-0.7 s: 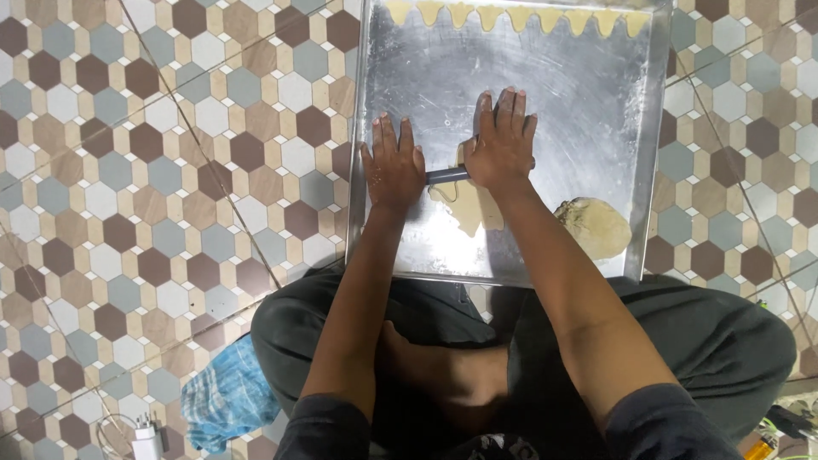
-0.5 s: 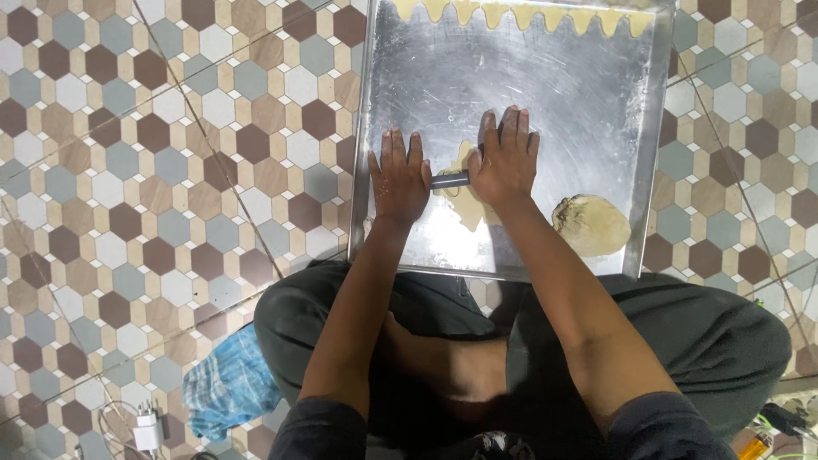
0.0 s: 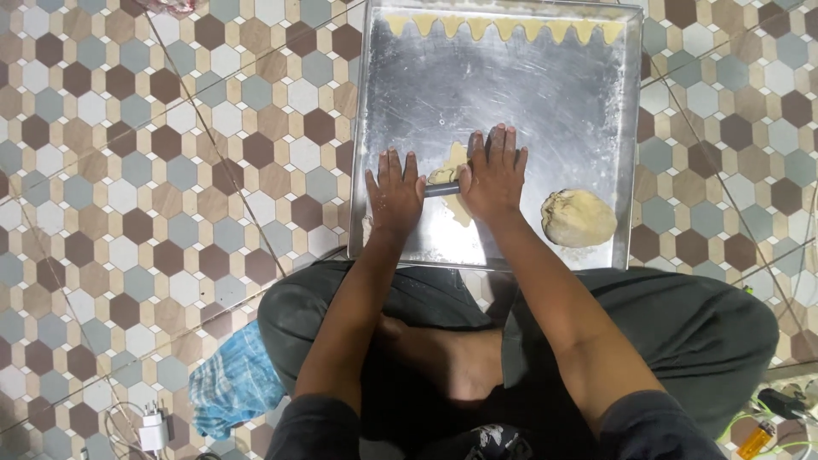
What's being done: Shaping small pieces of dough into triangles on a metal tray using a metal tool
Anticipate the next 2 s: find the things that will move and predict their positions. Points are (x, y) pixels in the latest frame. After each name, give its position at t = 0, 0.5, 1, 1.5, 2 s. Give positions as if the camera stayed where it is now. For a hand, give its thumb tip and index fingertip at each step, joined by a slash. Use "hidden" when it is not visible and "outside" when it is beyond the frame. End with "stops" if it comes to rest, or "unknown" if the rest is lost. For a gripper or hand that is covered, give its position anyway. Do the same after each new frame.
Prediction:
dark gray metal rolling rod: (450, 188) (452, 177) (448, 184) (451, 187) (453, 169)
left hand: (423, 178)/(411, 154) (417, 151)/(402, 131) (419, 169)/(405, 148) (417, 167)/(401, 145) (433, 147)/(419, 123)
right hand: (464, 166)/(478, 135) (454, 146)/(475, 112) (454, 161)/(473, 126) (450, 165)/(464, 133) (436, 139)/(450, 108)

